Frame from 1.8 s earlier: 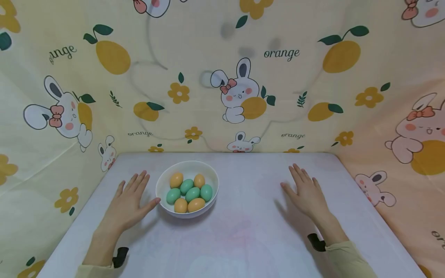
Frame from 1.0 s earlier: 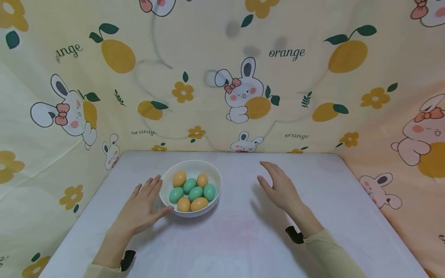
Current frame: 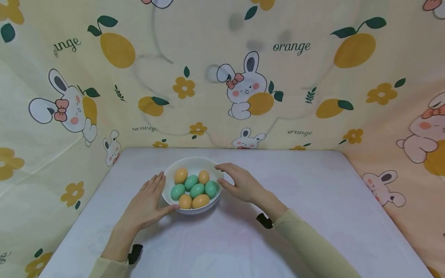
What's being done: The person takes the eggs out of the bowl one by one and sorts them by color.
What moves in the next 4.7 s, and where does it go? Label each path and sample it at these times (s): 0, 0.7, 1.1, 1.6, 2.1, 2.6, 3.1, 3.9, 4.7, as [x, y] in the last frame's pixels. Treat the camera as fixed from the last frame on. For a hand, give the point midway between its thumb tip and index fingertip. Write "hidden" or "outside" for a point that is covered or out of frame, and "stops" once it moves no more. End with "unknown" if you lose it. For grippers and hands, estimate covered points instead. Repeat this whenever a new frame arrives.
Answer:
orange egg: [185, 202] [185, 202] [185, 202] [185, 202] [185, 203] [185, 202] [185, 198] [197, 184] [233, 168]
right hand: [221, 174] [195, 192] [188, 199] [188, 202] [188, 202] [187, 201] [188, 197] [201, 185] [237, 170]

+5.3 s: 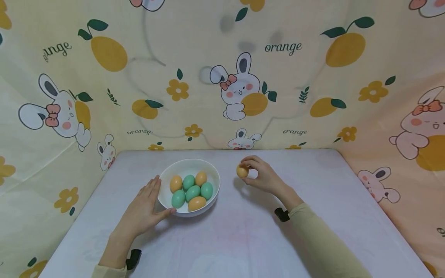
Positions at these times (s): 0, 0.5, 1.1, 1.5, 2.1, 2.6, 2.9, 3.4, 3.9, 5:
orange egg: [243, 171] [244, 180] stops
right hand: [246, 173] [248, 180] [247, 182] [247, 182] [246, 178] [233, 173] [220, 172] [197, 178] [185, 181] [180, 184]

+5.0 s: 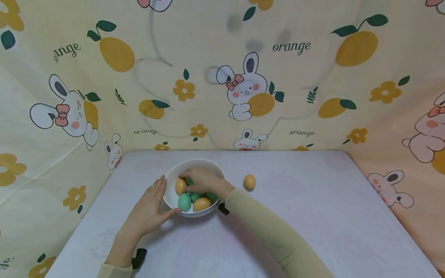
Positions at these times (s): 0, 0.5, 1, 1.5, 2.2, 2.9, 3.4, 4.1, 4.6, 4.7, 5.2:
orange egg: [181, 186] [180, 189] [181, 187] [181, 182] [188, 176] [208, 172] [226, 171] [251, 173] [260, 174] [262, 174] [263, 179]
right hand: [186, 184] [184, 186] [183, 186] [184, 182] [191, 176] [212, 172] [230, 171] [254, 172] [264, 173] [265, 173] [267, 177]

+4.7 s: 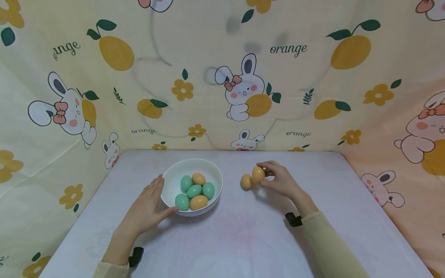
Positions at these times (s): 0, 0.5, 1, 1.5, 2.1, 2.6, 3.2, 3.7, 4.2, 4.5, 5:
right hand: [262, 173] [264, 177] [262, 180] [261, 180] [261, 179] [261, 176] [249, 167] [231, 167] [216, 170] [209, 172] [201, 177]

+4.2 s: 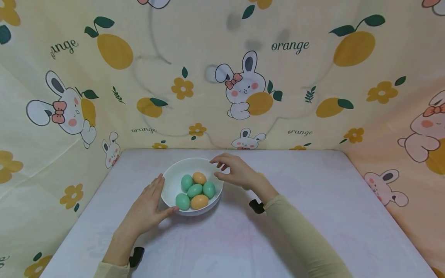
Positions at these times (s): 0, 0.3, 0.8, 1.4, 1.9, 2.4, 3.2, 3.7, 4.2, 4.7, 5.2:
orange egg: [200, 178] [200, 178] [200, 178] [197, 179] [196, 181] [196, 181] [194, 179] [198, 173] [206, 169] [219, 167] [233, 166]
right hand: [217, 169] [209, 172] [201, 177] [197, 181] [198, 182] [198, 181] [196, 179] [201, 175] [209, 170] [223, 168] [236, 168]

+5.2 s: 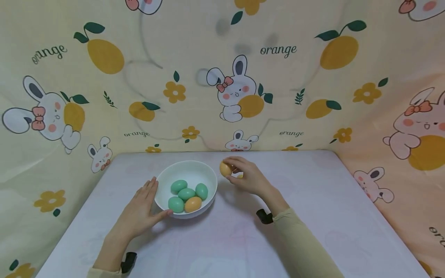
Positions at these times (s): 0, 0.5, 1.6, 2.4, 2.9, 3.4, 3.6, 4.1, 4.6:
orange egg: [225, 168] [239, 168] [264, 176] [265, 182] stops
right hand: [229, 169] [243, 169] [267, 174] [269, 180] [268, 180] [268, 179] [269, 180] [267, 174] [254, 166]

